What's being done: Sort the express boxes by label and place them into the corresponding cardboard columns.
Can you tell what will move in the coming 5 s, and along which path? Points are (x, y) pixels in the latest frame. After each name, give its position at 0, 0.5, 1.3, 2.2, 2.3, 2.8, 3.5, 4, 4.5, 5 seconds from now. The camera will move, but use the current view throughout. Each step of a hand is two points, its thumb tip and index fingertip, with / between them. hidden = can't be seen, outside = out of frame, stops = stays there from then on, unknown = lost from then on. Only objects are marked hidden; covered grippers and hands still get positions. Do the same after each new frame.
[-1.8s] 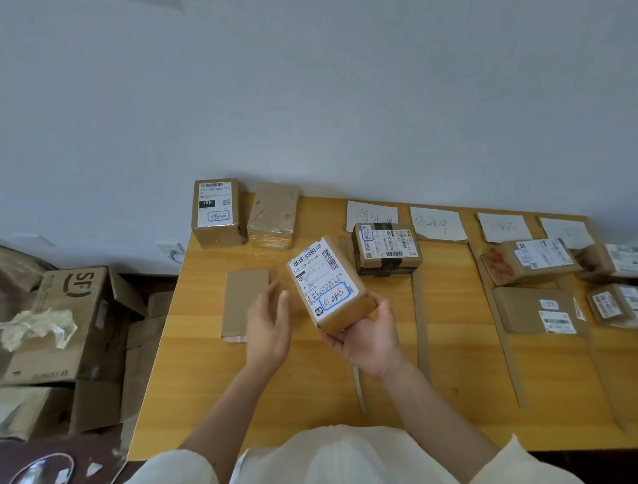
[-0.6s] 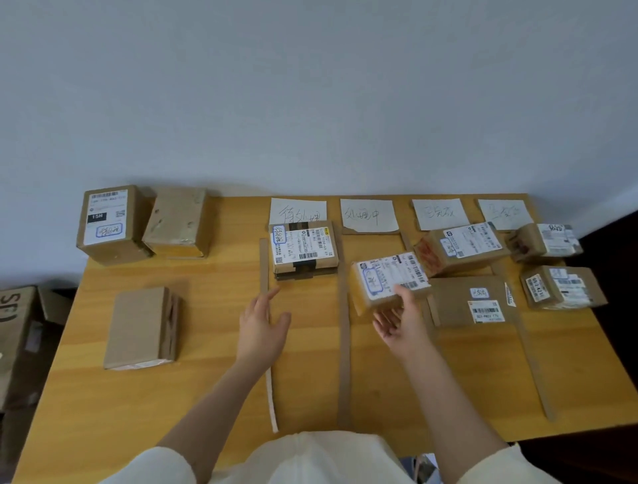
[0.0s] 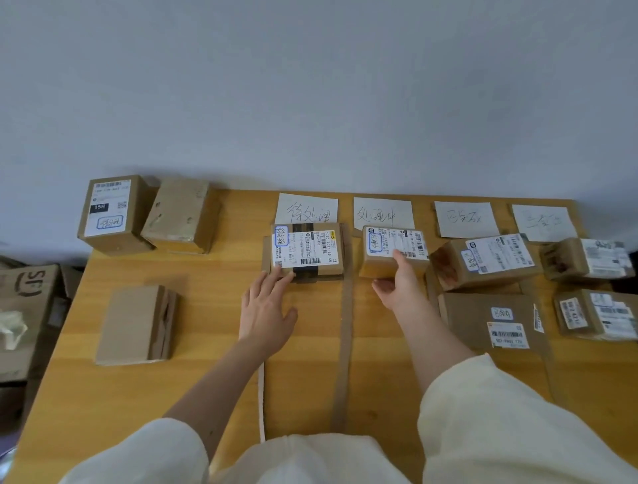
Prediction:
narrow cardboard box with wraparound white label: (137, 324) (137, 324) (137, 324) (159, 314) (161, 313) (185, 306) (270, 305) (321, 307) (402, 307) (400, 305)
left hand: (296, 304)/(288, 267) (280, 309)/(278, 279) (99, 356)/(90, 344) (128, 383)/(133, 363) (135, 382)/(140, 363) (174, 381)/(171, 364) (221, 361)/(219, 343) (246, 348)/(244, 331) (255, 346)/(252, 331) (250, 347)/(247, 332)
right hand: (390, 251)/(392, 265) (368, 269)/(363, 277) (142, 336)/(162, 324) (137, 346)/(181, 316) (140, 340)/(179, 321) (191, 334)/(192, 332) (279, 331)/(273, 332) (333, 338)/(322, 332) (386, 316)/(381, 322) (377, 312)/(377, 314)

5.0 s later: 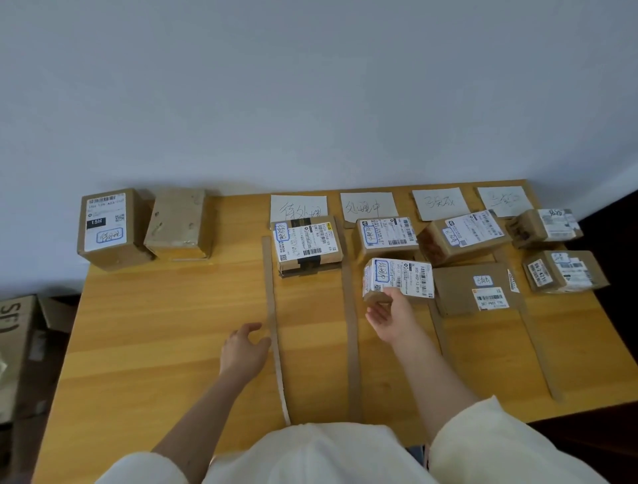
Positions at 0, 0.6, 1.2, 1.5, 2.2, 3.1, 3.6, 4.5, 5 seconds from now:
tape-covered cardboard box with 15H label: (179, 224) (179, 224) (179, 224) (179, 222) (198, 275) (217, 296) (222, 274) (253, 290) (273, 330)
brown cardboard box with 15H label: (114, 229) (114, 229) (114, 229) (115, 226) (149, 284) (158, 317) (160, 316) (155, 318) (155, 318)
left hand: (266, 338)/(259, 326) (200, 321)/(180, 303) (136, 298)/(103, 272) (120, 242)/(106, 226) (149, 306)/(141, 293) (156, 348)/(139, 334) (158, 341)/(138, 324) (188, 315)/(187, 307) (248, 386)/(237, 282)
right hand: (379, 289)/(378, 292) (230, 266)/(235, 264) (168, 249)/(168, 219) (169, 249)/(174, 227) (185, 296)/(197, 278) (176, 337)/(230, 275) (214, 277)/(222, 277) (264, 313)/(248, 294) (312, 302)/(301, 303)

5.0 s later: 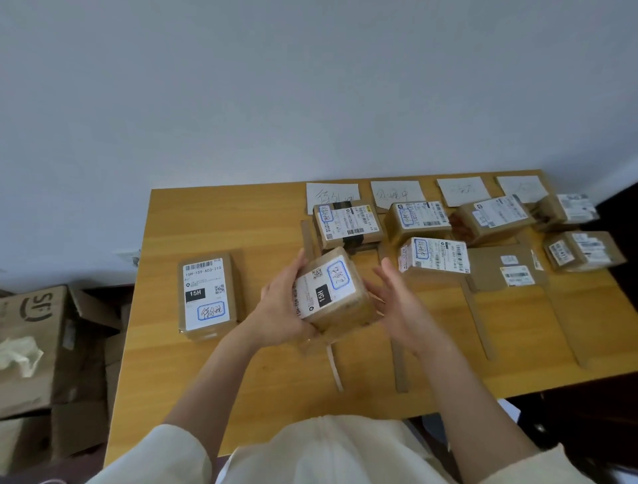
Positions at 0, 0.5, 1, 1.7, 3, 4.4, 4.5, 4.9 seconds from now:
tape-covered cardboard box with 15H label: (334, 296) (379, 295) (492, 272) (547, 308) (524, 325) (529, 329) stops
brown cardboard box with 15H label: (208, 295) (208, 295) (208, 295) (208, 295) (208, 295) (213, 295) (213, 295) (226, 283)
left hand: (325, 339)/(305, 250) (361, 311)/(395, 246) (466, 302)/(453, 251) (496, 314)/(477, 275) (463, 316)/(444, 283) (190, 314)/(170, 312) (191, 314)/(173, 311) (206, 305)/(193, 297)
right hand: (379, 264)/(361, 270) (417, 270)/(403, 280) (551, 295)/(525, 292) (569, 336)/(557, 329) (564, 318)/(590, 316) (233, 314)/(244, 304) (230, 312)/(242, 302) (238, 291)/(248, 289)

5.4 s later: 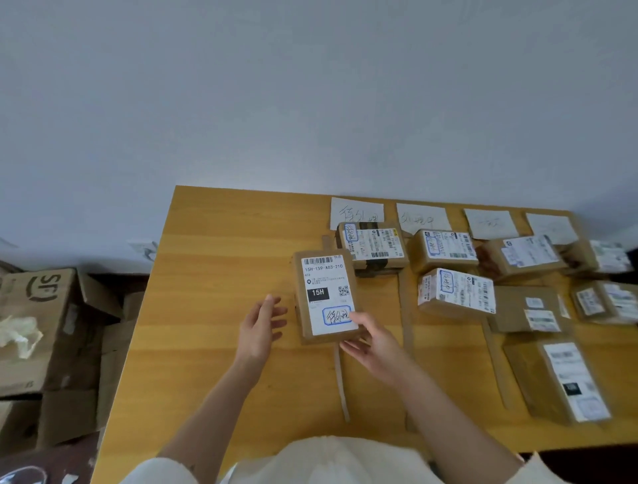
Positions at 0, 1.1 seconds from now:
brown cardboard box with 15H label: (327, 295) (387, 312)
left hand: (269, 296)/(282, 300) (358, 305)/(361, 311)
right hand: (349, 327)/(345, 323) (401, 330)/(397, 329)

